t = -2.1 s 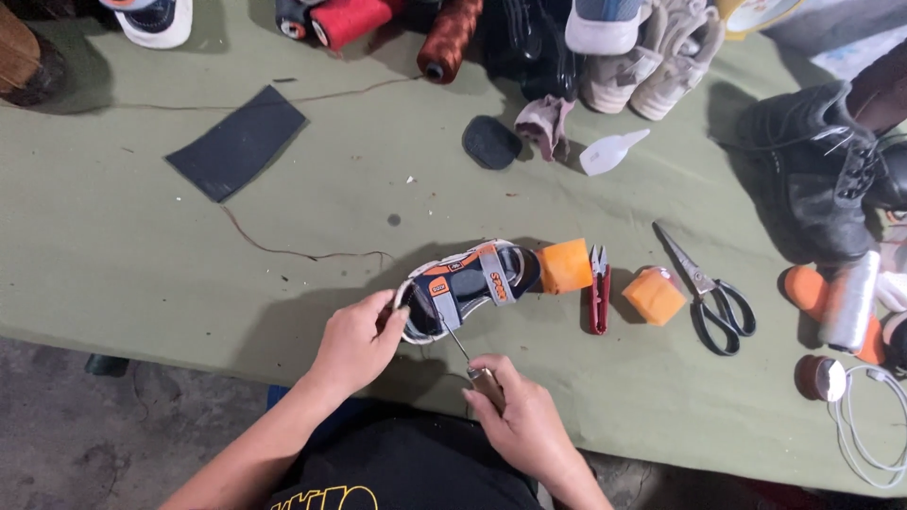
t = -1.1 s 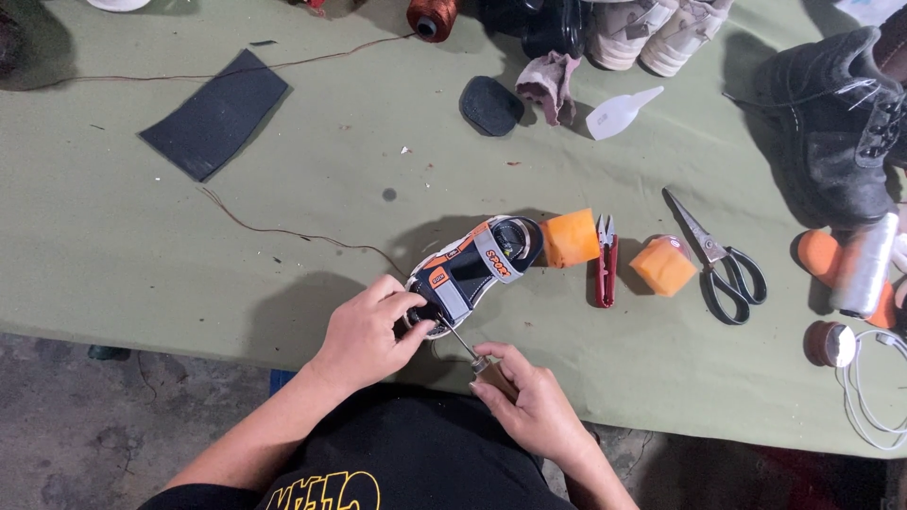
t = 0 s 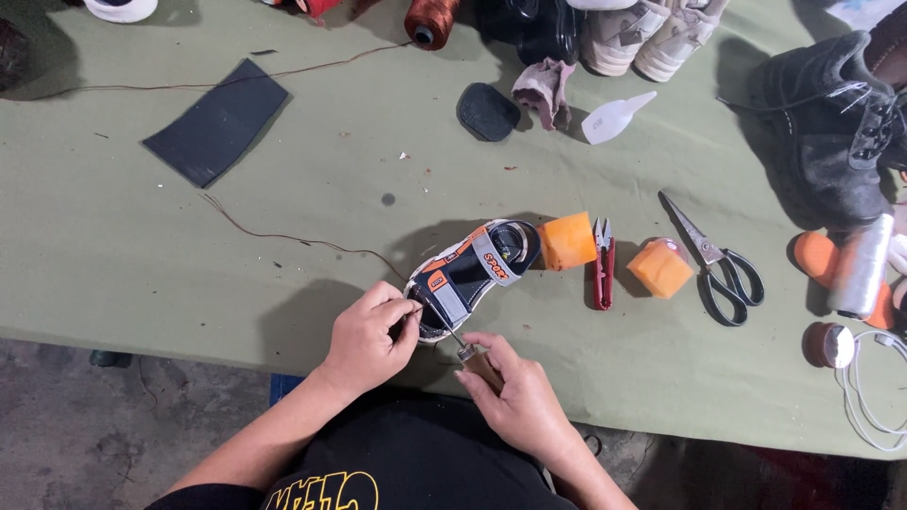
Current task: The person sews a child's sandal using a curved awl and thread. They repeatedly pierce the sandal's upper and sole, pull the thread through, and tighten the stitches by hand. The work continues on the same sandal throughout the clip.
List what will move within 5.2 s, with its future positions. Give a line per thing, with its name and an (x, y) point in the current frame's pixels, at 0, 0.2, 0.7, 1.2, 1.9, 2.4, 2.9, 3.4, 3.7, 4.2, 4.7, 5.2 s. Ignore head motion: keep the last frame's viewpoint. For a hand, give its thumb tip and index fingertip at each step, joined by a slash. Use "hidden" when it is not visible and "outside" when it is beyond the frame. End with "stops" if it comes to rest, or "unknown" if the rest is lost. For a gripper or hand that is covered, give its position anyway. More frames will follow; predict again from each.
wooden-handled awl: (473, 360) (473, 361) (555, 368) (504, 326) hidden hidden (492, 371) (465, 390) (455, 397) (440, 411) (496, 442) (667, 328)
length of brown thread: (323, 244) (324, 244) (324, 244) (328, 243) (329, 245) (328, 242) (328, 240) (328, 246) (338, 231) stops
right hand: (464, 376)/(464, 343) (465, 377)/(466, 344) (544, 382)/(544, 357) (448, 343)/(441, 321) (431, 317)/(422, 313) (430, 309)/(421, 308) (500, 376)/(509, 396) (505, 393)/(500, 406) (509, 410)/(505, 394) (458, 417)/(437, 390) (485, 435)/(481, 410) (640, 324)/(668, 298)

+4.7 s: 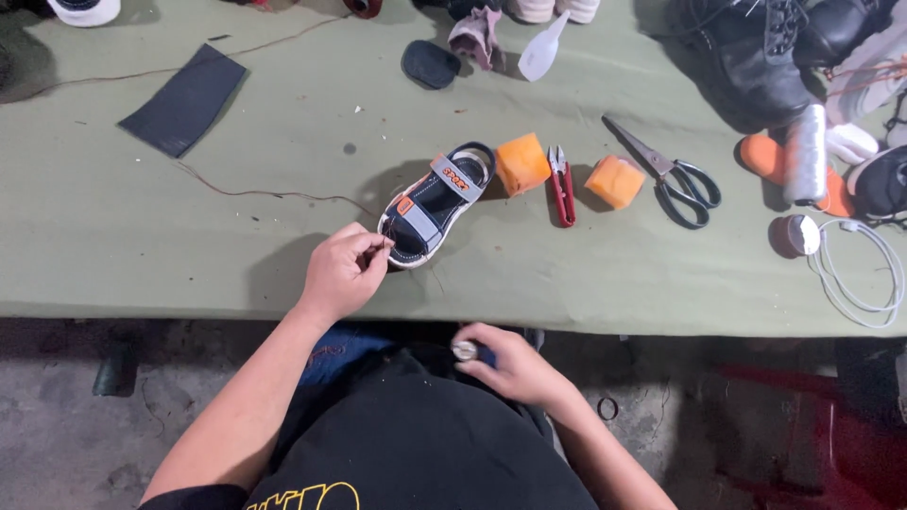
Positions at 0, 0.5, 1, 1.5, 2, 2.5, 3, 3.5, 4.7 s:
navy and orange child's sandal: (434, 204) (434, 204) (434, 204) (434, 204) (434, 204) (441, 204) (451, 217) stops
wooden-handled awl: (465, 350) (597, 217) (503, 189) stops
length of brown thread: (298, 195) (298, 189) (259, 194) (265, 189) (266, 185) (247, 202) (304, 206) (305, 200) (314, 205)
left hand: (385, 252)/(389, 247) (386, 251)/(390, 244) (366, 231)/(369, 201) (365, 219)/(362, 222) (363, 232)/(369, 224) (363, 220)/(359, 223) (394, 244)/(405, 225) (396, 225)/(400, 239) (388, 242)/(396, 253)
right hand: (463, 361)/(456, 341) (588, 238)/(609, 211) (431, 283)/(449, 258) (436, 271)/(441, 268) (435, 268)/(439, 267) (426, 251)/(432, 254) (458, 269)/(460, 276) stops

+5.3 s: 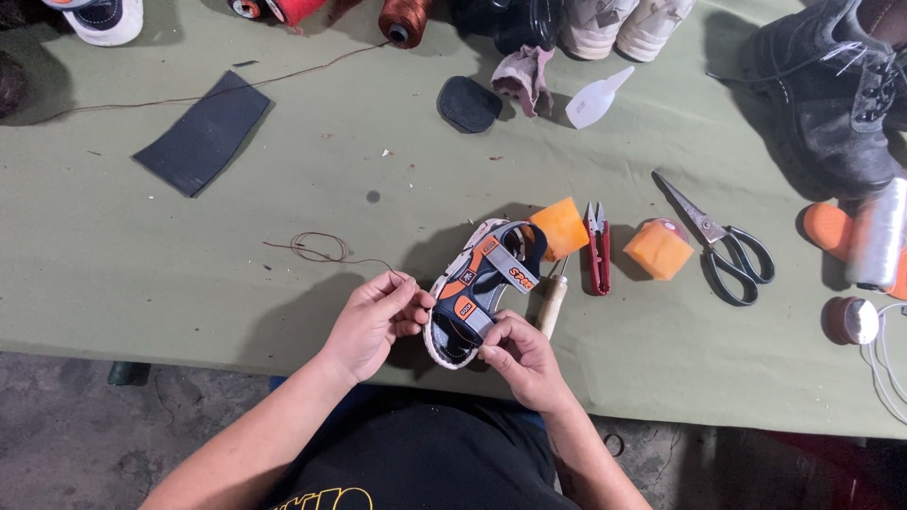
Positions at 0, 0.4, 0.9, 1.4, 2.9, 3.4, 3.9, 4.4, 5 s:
navy and orange child's sandal: (479, 289) (478, 289) (470, 299) (464, 299) (440, 300) (444, 299) (446, 287) (450, 292) (455, 290)
wooden-handled awl: (553, 299) (553, 299) (553, 299) (553, 299) (578, 326) (546, 343) (453, 370) stops
length of brown thread: (337, 256) (338, 257) (326, 251) (307, 234) (280, 219) stops
orange wax block: (558, 228) (558, 228) (558, 228) (558, 228) (558, 228) (543, 245) (559, 251) stops
left hand: (415, 280)/(417, 292) (412, 277)/(415, 287) (387, 263)/(387, 276) (354, 245)/(353, 259) (386, 311)/(372, 305) (402, 309)/(381, 309) (384, 296)/(378, 298) (389, 318)/(387, 303) (407, 309)/(393, 297)
right hand: (482, 347)/(485, 353) (481, 347)/(483, 354) (458, 364)/(465, 370) (461, 360)/(468, 370) (571, 348)/(584, 300) (533, 365)/(536, 325) (455, 386)/(449, 338) (456, 384)/(451, 334) (462, 381)/(459, 337)

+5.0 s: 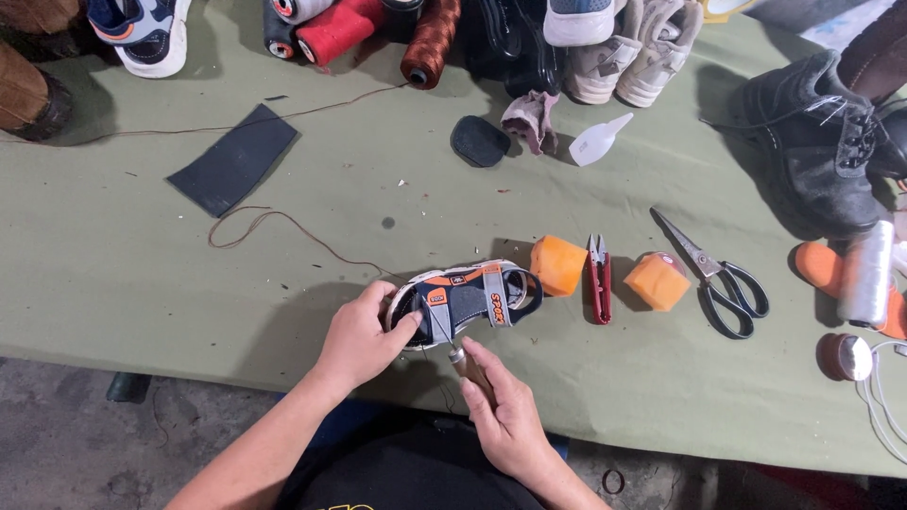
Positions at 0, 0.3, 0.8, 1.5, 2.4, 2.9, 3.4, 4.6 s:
wooden-handled awl: (463, 364) (457, 366) (454, 370) (450, 364) (456, 346) (447, 327) (445, 349) (450, 361)
left hand: (415, 316)/(402, 306) (412, 309)/(398, 308) (408, 318)/(397, 310) (407, 319)/(395, 312) (420, 332)/(397, 324) (429, 340)/(408, 335) (416, 334)/(411, 315) (405, 286)/(405, 297)
right hand: (466, 385)/(464, 344) (464, 386)/(459, 346) (465, 389)/(450, 354) (461, 379)/(447, 347) (464, 367)/(451, 334) (458, 351)/(445, 323) (464, 369)/(450, 338) (466, 377)/(452, 347)

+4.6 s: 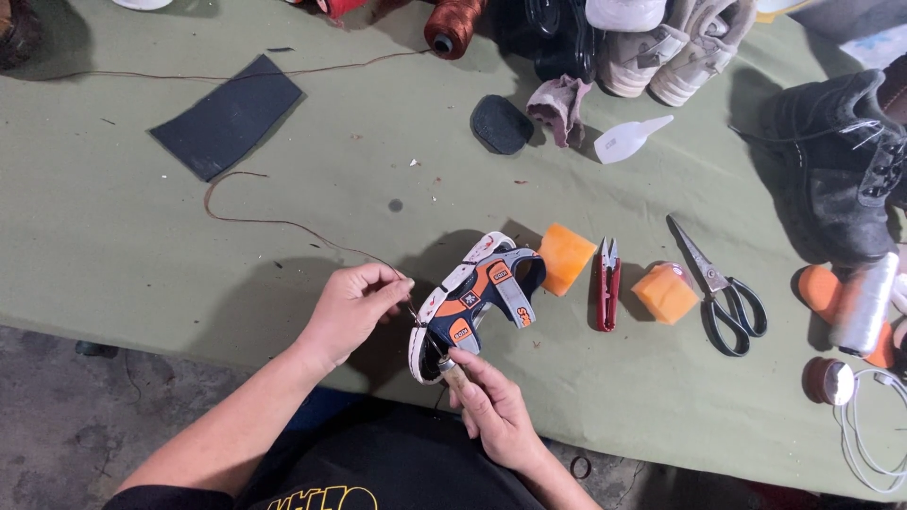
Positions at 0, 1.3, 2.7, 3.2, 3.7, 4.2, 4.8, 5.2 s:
navy and orange child's sandal: (472, 300) (473, 281) (473, 276) stops
wooden-handled awl: (452, 373) (436, 350) (441, 348) (445, 350) stops
left hand: (409, 283)/(408, 295) (406, 308)/(406, 298) stops
right hand: (465, 386)/(452, 352) (443, 369)/(437, 329) (438, 368)/(442, 327) (440, 367)/(443, 329) (444, 370)/(446, 328) (439, 359)/(442, 328) stops

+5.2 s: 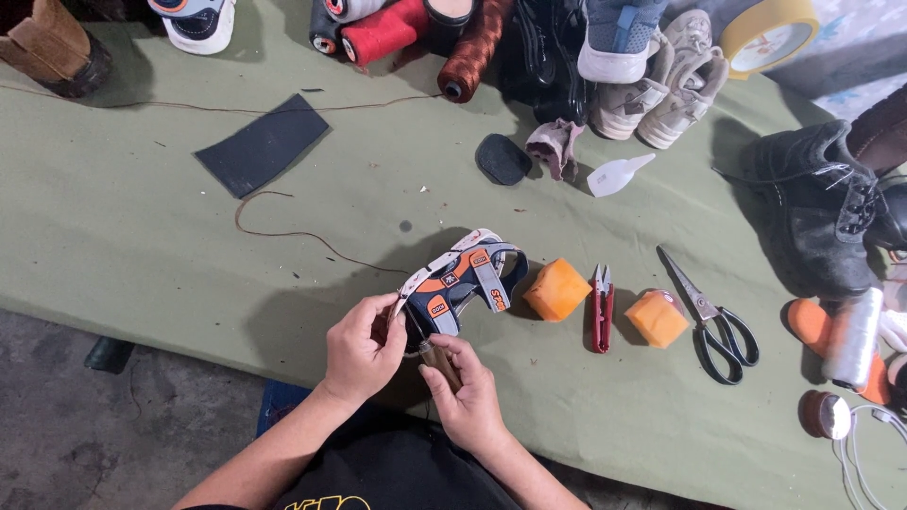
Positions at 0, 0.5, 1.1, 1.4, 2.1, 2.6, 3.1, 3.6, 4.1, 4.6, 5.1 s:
navy and orange child's sandal: (456, 283) (460, 289) (462, 291) (469, 288) (458, 288) (495, 278) (492, 280) (485, 281) stops
wooden-handled awl: (432, 358) (442, 361) (438, 353) (443, 345) (432, 349) (462, 344) (456, 345) (441, 346) stops
left hand: (397, 315)/(398, 301) (401, 308)/(405, 310) (401, 294)/(407, 305) (400, 299)/(406, 299) (400, 310)/(401, 309) (427, 317)/(424, 319) (434, 295)/(430, 283) (415, 293)/(420, 290) (416, 291)/(420, 277) stops
right hand: (425, 368)/(431, 342) (432, 371)/(438, 344) (430, 366)/(437, 336) (430, 352)/(441, 319) (420, 361)/(434, 329) (460, 358)/(463, 326) (456, 358)/(458, 328) (441, 357)/(444, 330) (435, 357)/(442, 329) stops

